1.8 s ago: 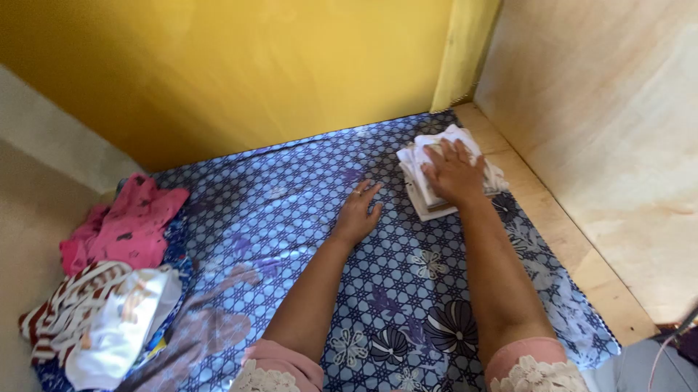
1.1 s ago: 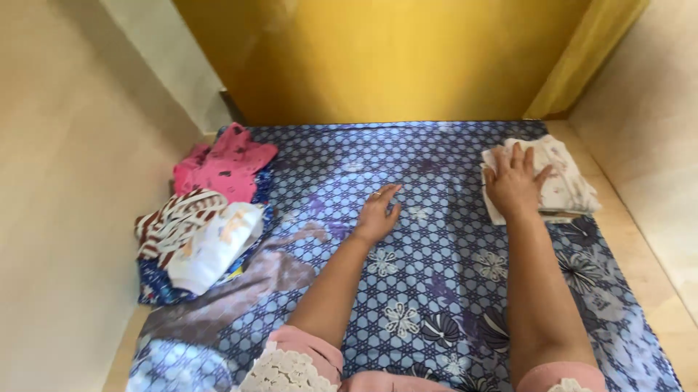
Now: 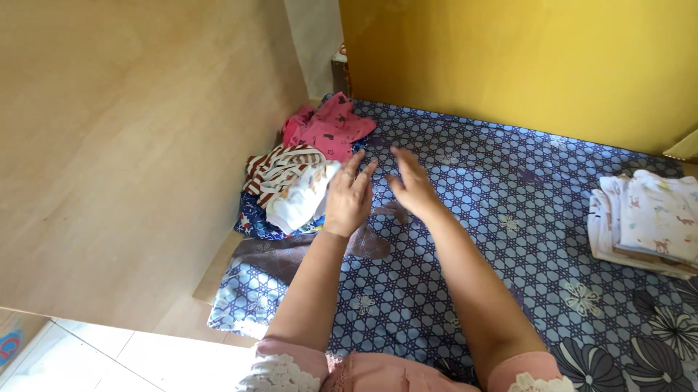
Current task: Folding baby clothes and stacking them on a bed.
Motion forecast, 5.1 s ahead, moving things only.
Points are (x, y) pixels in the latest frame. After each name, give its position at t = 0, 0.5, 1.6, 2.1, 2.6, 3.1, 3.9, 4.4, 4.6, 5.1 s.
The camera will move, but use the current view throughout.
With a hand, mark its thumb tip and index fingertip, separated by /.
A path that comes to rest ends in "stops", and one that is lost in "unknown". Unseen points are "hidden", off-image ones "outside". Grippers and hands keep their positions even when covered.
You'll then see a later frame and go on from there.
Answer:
white printed baby tank top: (302, 196) (322, 197) (478, 190) (471, 177) (487, 199) (491, 200) (548, 123) (542, 107) (495, 168) (469, 212)
left hand: (368, 183)/(374, 160) (341, 196)/(340, 171) (436, 179)/(443, 173) (410, 164)/(418, 152) (464, 184)/(473, 186) (461, 221)/(466, 210) (447, 103)/(447, 96) (440, 99)/(447, 88) (421, 173)/(428, 171) (402, 235)/(408, 230)
right hand: (389, 176)/(395, 146) (357, 205)/(356, 171) (494, 187)/(493, 181) (526, 190)/(536, 175) (490, 201)/(495, 155) (512, 177)/(505, 175) (620, 122)/(620, 113) (603, 131)/(607, 118) (546, 198)/(539, 195) (537, 250)/(526, 249)

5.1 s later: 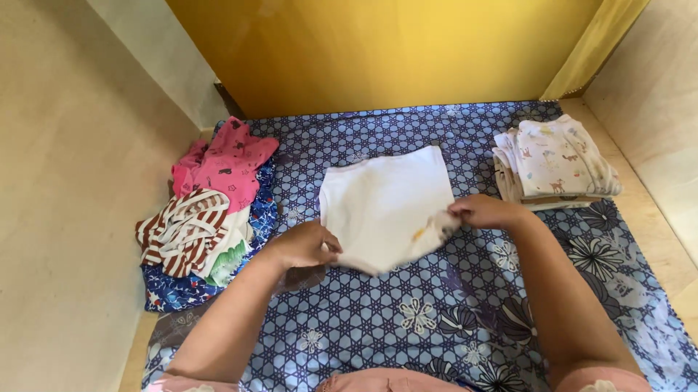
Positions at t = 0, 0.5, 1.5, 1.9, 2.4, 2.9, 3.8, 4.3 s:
white printed baby tank top: (386, 207) (386, 214) (379, 195) (379, 195) (379, 195) (378, 190) (380, 202) (380, 202)
left hand: (331, 251)/(337, 243) (329, 180)/(321, 183) (335, 166)/(334, 162) (360, 182)/(352, 161) (348, 183)/(325, 160) (368, 217)/(356, 184) (356, 190)/(353, 172) (349, 182)/(334, 160)
right hand: (461, 217)/(452, 219) (437, 164)/(441, 144) (422, 147)/(417, 132) (381, 172)/(383, 154) (410, 169)/(428, 149) (414, 207)/(423, 207) (365, 186)/(367, 166) (388, 173)/(398, 152)

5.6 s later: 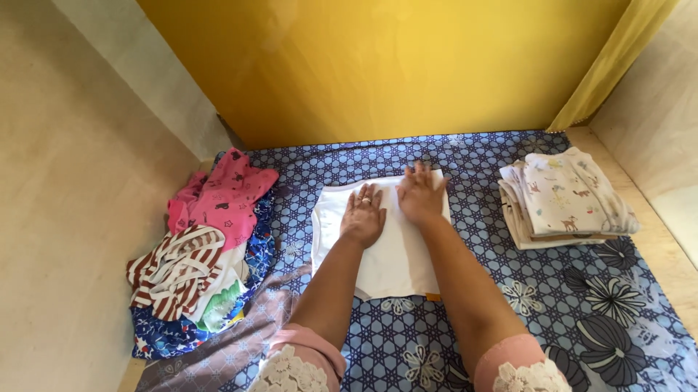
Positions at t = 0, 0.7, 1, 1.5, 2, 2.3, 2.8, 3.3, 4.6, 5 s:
white printed baby tank top: (384, 236) (384, 236) (384, 236) (384, 236) (384, 236) (384, 236) (384, 236) (386, 241) (383, 219) (386, 221)
left hand: (386, 212)/(381, 192) (356, 221)/(340, 196) (335, 226)/(319, 203) (371, 248)/(363, 220) (382, 267)/(366, 238) (370, 266)/(350, 236) (354, 278)/(330, 248) (376, 296)/(373, 293) (344, 246)/(329, 247) (351, 238)/(349, 227)
right hand: (399, 186)/(408, 166) (391, 212)/(396, 191) (398, 221)/(406, 198) (401, 234)/(405, 214) (398, 252)/(406, 227) (409, 256)/(420, 230) (430, 259)/(450, 234) (393, 311)/(394, 290) (428, 236)/(432, 232) (429, 238)/(434, 233)

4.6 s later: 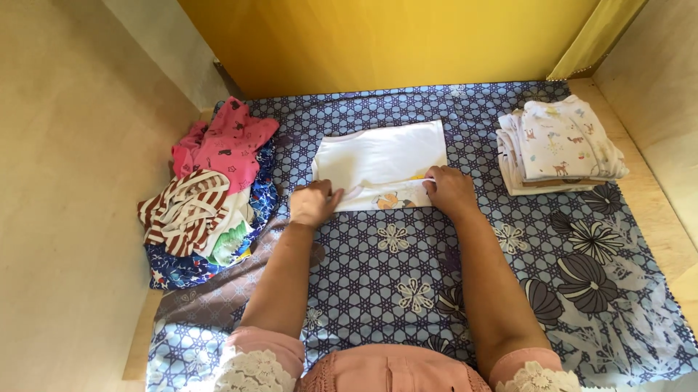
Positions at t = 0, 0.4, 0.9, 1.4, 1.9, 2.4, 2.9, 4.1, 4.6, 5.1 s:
left hand: (342, 192)/(327, 193) (349, 185)/(347, 173) (367, 194)/(368, 180) (365, 192)/(367, 185) (383, 201)/(386, 182) (381, 202)/(378, 175) (358, 199)/(342, 171) (388, 193)/(387, 170) (387, 192)/(382, 168) (386, 192)/(380, 167)
right hand: (425, 182)/(429, 179) (426, 183)/(431, 179) (431, 183)/(431, 178) (436, 183)/(433, 174) (398, 195)/(386, 174) (396, 192)/(401, 169) (396, 193)/(400, 171) (396, 195)/(401, 171) (420, 184)/(427, 163) (385, 171)/(388, 152)

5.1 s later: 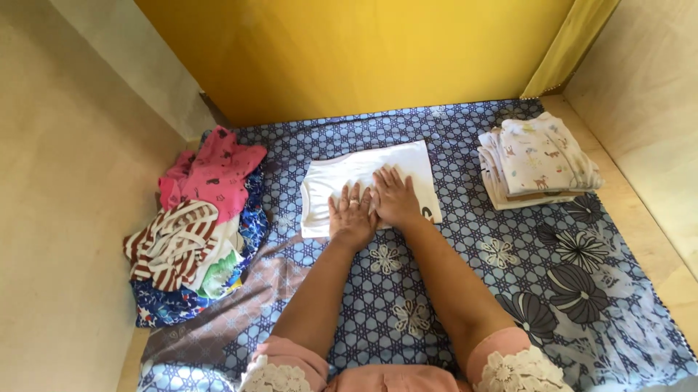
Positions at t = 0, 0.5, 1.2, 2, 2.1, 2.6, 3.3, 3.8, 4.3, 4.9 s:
white printed baby tank top: (369, 191) (369, 191) (368, 192) (370, 192) (372, 194) (373, 204) stops
left hand: (375, 212)/(369, 188) (375, 210)/(365, 185) (321, 184)/(311, 170) (314, 168)/(314, 163) (312, 170)/(314, 165) (311, 194)/(317, 191) (289, 189)/(291, 180) (310, 190)/(307, 177) (363, 203)/(363, 190) (359, 200)/(360, 195)
right hand: (373, 191)/(376, 172) (395, 176)/(406, 156) (407, 170)/(412, 159) (410, 153)/(407, 145) (410, 156)/(409, 151) (427, 188)/(420, 185) (422, 199)/(422, 193) (421, 200)/(421, 192) (421, 199)/(421, 191) (421, 192)/(422, 189)

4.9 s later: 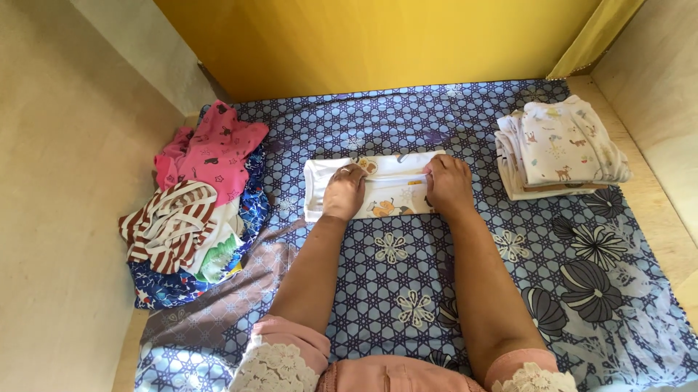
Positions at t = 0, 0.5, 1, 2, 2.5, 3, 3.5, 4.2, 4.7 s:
left hand: (362, 180)/(363, 175) (379, 179)/(375, 159) (379, 183)/(372, 160) (366, 182)/(336, 157) (288, 150)/(288, 143) (361, 188)/(341, 159) (377, 178)/(369, 153) (373, 184)/(368, 159) (373, 184)/(368, 160)
right hand: (427, 174)/(428, 171) (400, 177)/(400, 157) (407, 174)/(428, 149) (380, 178)/(383, 155) (380, 177)/(383, 155) (381, 179)/(384, 156) (378, 176)/(382, 156) (383, 179)/(393, 154) (405, 175)/(420, 152)

